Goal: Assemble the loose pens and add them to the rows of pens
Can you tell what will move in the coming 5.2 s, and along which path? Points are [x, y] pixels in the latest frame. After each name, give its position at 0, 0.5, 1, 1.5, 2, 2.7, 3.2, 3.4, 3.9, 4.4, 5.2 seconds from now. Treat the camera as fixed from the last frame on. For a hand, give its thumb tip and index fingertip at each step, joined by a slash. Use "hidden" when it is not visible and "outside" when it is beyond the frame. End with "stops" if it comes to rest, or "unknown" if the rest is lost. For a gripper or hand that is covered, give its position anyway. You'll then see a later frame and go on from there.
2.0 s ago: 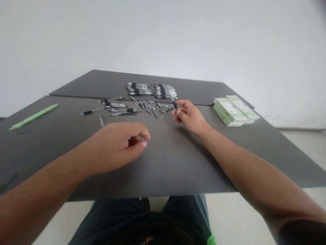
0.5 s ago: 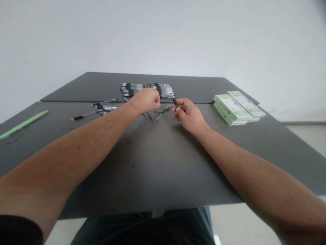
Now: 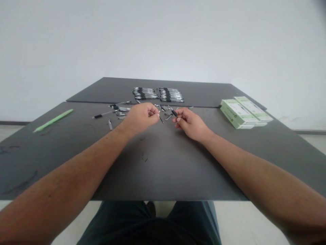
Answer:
clear pen with black grip: [175, 114] [173, 121] [172, 123] [172, 125] [171, 125] [172, 124] [173, 124] [172, 124] [173, 125] stops
silver pen tip cone: [158, 114] [159, 118] [161, 120] [163, 124] [164, 124] [164, 123] [165, 123] [165, 124] [165, 125] [165, 125] hidden
left hand: [158, 117]/[156, 116] [156, 120]/[156, 119] [156, 122]/[157, 122] [157, 125]/[158, 126] [159, 125]/[160, 126] [161, 123]/[162, 124] [164, 125]/[162, 127] [163, 124]/[162, 126] [164, 126]/[163, 127] [164, 125]/[163, 127] [163, 127]/[163, 130]
right hand: [177, 120]/[173, 115] [177, 126]/[170, 122] [178, 127]/[168, 124] [179, 127]/[168, 124] [179, 127]/[167, 124] [178, 128]/[171, 124] [177, 127]/[174, 125] [177, 126]/[176, 126] [176, 128]/[176, 127] [175, 127]/[175, 129] [174, 129]/[174, 132]

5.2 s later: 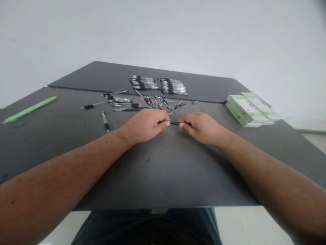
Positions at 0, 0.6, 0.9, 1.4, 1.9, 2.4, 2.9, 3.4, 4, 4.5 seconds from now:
clear pen with black grip: [176, 123] [176, 123] [176, 123] [175, 124] [183, 110] [187, 105] [188, 102] [185, 105] [180, 114] [178, 118]
silver pen tip cone: hidden hidden hidden hidden [176, 104] [182, 97] [182, 94] [177, 96] hidden hidden
clear pen cap with black clip: hidden hidden hidden hidden hidden hidden hidden [163, 106] [163, 111] [166, 115]
left hand: [167, 123]/[166, 126] [167, 122]/[165, 126] [166, 123]/[165, 126] [166, 123]/[164, 126] [157, 116]/[159, 115] [155, 111]/[159, 110] [167, 108]/[170, 108] [163, 110]/[164, 108] [158, 112]/[161, 111] [161, 116]/[164, 115]
right hand: [179, 125]/[178, 128] [179, 126]/[179, 127] [179, 126]/[178, 127] [179, 126]/[178, 127] [185, 114]/[185, 117] [189, 108]/[188, 111] [190, 106]/[188, 108] [187, 108]/[186, 111] [184, 117]/[180, 118] [181, 120]/[178, 120]

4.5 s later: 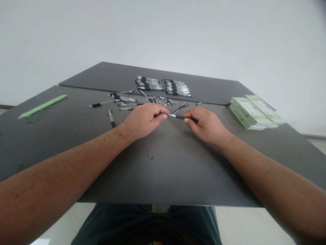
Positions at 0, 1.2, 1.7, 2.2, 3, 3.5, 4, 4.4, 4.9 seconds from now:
clear pen with black grip: [182, 118] [180, 120] [179, 121] [192, 103] [176, 94] stops
clear pen cap with black clip: [170, 115] [169, 120] [169, 120] [185, 101] hidden hidden hidden hidden hidden
left hand: [165, 116]/[168, 115] [165, 120]/[172, 119] [166, 120]/[171, 120] [164, 119]/[169, 120] [167, 122]/[170, 126] [167, 123]/[171, 126] [166, 124]/[170, 126] [134, 100]/[138, 101] [134, 105]/[136, 105]
right hand: [185, 120]/[181, 121] [184, 122]/[180, 122] [183, 123]/[179, 122] [196, 105]/[192, 105] [180, 96]/[180, 95] [191, 97]/[190, 97] [200, 115]/[198, 114] [202, 117]/[199, 115] [200, 120]/[196, 118]

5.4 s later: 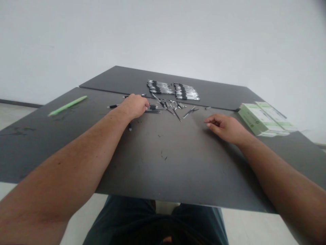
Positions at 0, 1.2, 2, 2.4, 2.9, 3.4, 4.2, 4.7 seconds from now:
clear pen with black grip: [146, 107] [207, 123] [209, 120] [206, 123] [201, 124] [200, 128] [199, 129] [195, 131]
thin pen ink refill: hidden [150, 113] [158, 113] [161, 117] [177, 122] [183, 113] [185, 115] [190, 127]
left hand: [145, 107]/[147, 108] [193, 129]/[190, 130] [154, 113]/[155, 114] [157, 115]/[156, 117] [178, 114]/[182, 111] [175, 101]/[170, 100] [179, 107]/[176, 107] [188, 132]/[188, 127]
right hand: [208, 125]/[204, 124] [199, 127]/[194, 126] [205, 121]/[207, 123] [203, 123]/[206, 127] [200, 127]/[197, 129] [200, 131]/[196, 133] [199, 132]/[196, 134] [196, 135]/[198, 135]

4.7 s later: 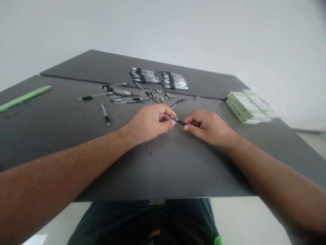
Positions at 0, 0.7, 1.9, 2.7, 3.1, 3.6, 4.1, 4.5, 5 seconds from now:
clear pen with black grip: [182, 123] [182, 124] [190, 108] [189, 110] [188, 110] [185, 115] [183, 119] [181, 122] [181, 122]
silver pen tip cone: hidden hidden hidden hidden [165, 104] [167, 111] [171, 115] [174, 120] [174, 119]
left hand: [174, 124]/[175, 120] [175, 124]/[173, 122] [161, 97]/[160, 98] [163, 99]/[161, 101] [164, 107]/[162, 106] [168, 114]/[167, 112] [169, 117]/[168, 115] [171, 121]/[172, 120] [172, 120]/[173, 120]
right hand: [184, 127]/[185, 127] [183, 129]/[185, 129] [190, 113]/[190, 114] [189, 114]/[189, 115] [189, 114]/[190, 116] [189, 119]/[188, 120] [187, 123]/[185, 123] [184, 126]/[182, 125] [183, 127]/[183, 124]

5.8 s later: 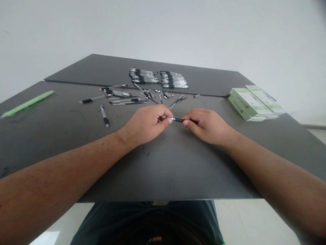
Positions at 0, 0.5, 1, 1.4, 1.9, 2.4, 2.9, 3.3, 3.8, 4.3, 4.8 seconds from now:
clear pen with black grip: [180, 120] [181, 121] [180, 121] [181, 121] [180, 120] [181, 120] [181, 121] [183, 116] [195, 100] [194, 100] [191, 100]
silver pen tip cone: [173, 119] [173, 119] [173, 120] [173, 119] [172, 118] [173, 118] [173, 119] [174, 114] [188, 93] [187, 92] [184, 93]
left hand: [170, 120]/[170, 121] [170, 121]/[170, 121] [169, 121]/[170, 120] [171, 120]/[170, 121] [170, 119]/[170, 120] [170, 119]/[170, 120] [170, 120]/[169, 121] [166, 118]/[168, 116] [146, 99]/[147, 98] [158, 91]/[162, 91] [160, 94]/[161, 95]
right hand: [183, 124]/[182, 125] [183, 125]/[185, 125] [183, 125]/[185, 125] [185, 125]/[185, 124] [185, 124]/[183, 124] [185, 123]/[185, 125] [185, 124]/[183, 126] [187, 119]/[186, 122] [196, 105]/[195, 108] stops

